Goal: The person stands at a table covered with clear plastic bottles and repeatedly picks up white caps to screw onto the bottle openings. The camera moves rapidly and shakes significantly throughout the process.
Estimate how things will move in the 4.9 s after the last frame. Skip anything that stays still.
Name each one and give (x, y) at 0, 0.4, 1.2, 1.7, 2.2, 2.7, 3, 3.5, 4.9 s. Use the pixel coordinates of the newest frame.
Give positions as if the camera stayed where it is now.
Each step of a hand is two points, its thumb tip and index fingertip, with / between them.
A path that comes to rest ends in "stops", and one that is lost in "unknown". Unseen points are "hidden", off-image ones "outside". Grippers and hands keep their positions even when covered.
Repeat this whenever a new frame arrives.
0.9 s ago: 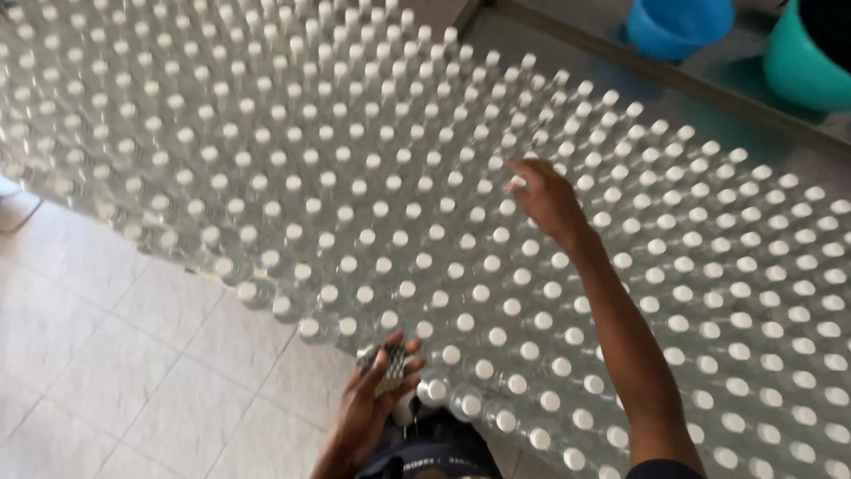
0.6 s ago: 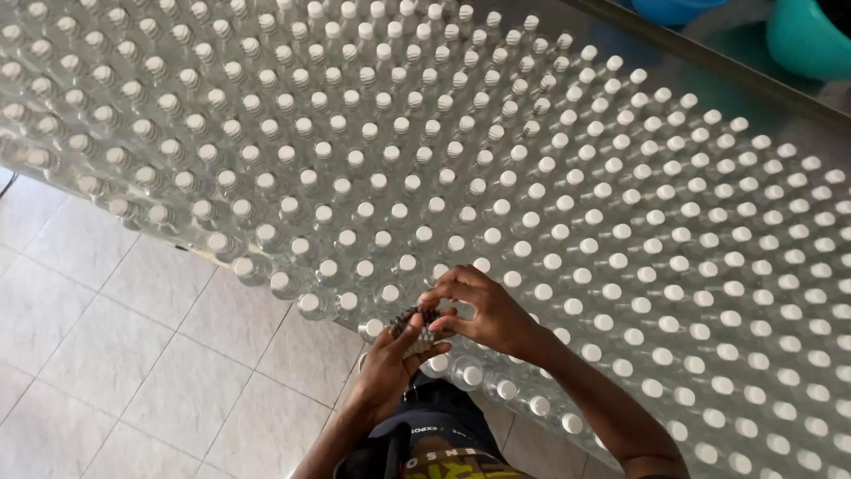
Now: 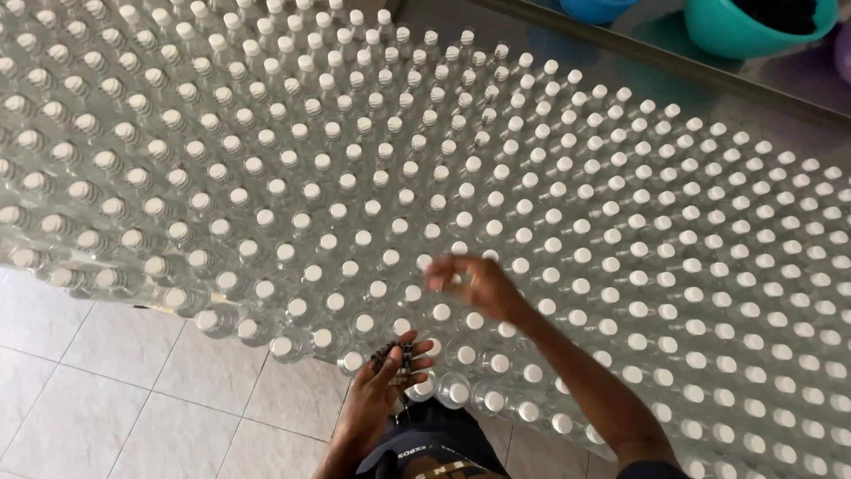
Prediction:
stack of black-and-white printed cap seals: (394, 362) (366, 370) (369, 368) (404, 363) (407, 359) (393, 362) (391, 361) (398, 362) (409, 376)
printed plastic cap seal: (431, 277) (470, 149) (481, 145) stops
printed plastic cap seal: hidden hidden hidden (411, 346) (419, 337) (466, 171) (469, 174) (473, 171) (475, 166)
left hand: (395, 351)/(416, 334) (365, 361)/(382, 342) (366, 356)/(385, 339) (400, 347)/(426, 337) (410, 347)/(436, 347) (388, 349)/(408, 336) (385, 351)/(405, 336) (392, 350)/(411, 336) (407, 365)/(429, 349)
right hand: (435, 282)/(430, 275) (473, 151)/(465, 138) (476, 174)/(472, 145) (413, 356)/(399, 339) (424, 335)/(413, 322) (472, 172)/(464, 163) (472, 183)/(471, 177) (471, 196)/(472, 194) (463, 244)/(460, 229)

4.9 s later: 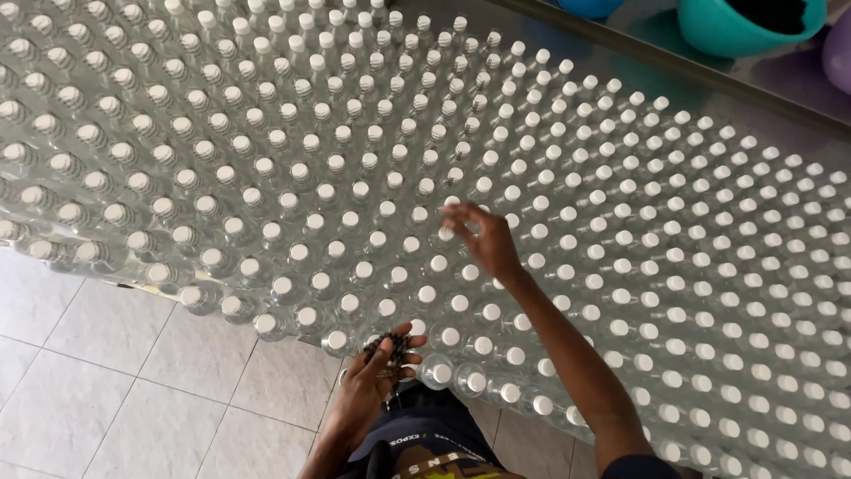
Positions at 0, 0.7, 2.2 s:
stack of black-and-white printed cap seals: (388, 353) (382, 345) outside
printed plastic cap seal: (445, 220) (450, 202) (451, 204)
left hand: (386, 341)/(410, 327) (379, 334)/(400, 323) (202, 472)/(227, 444)

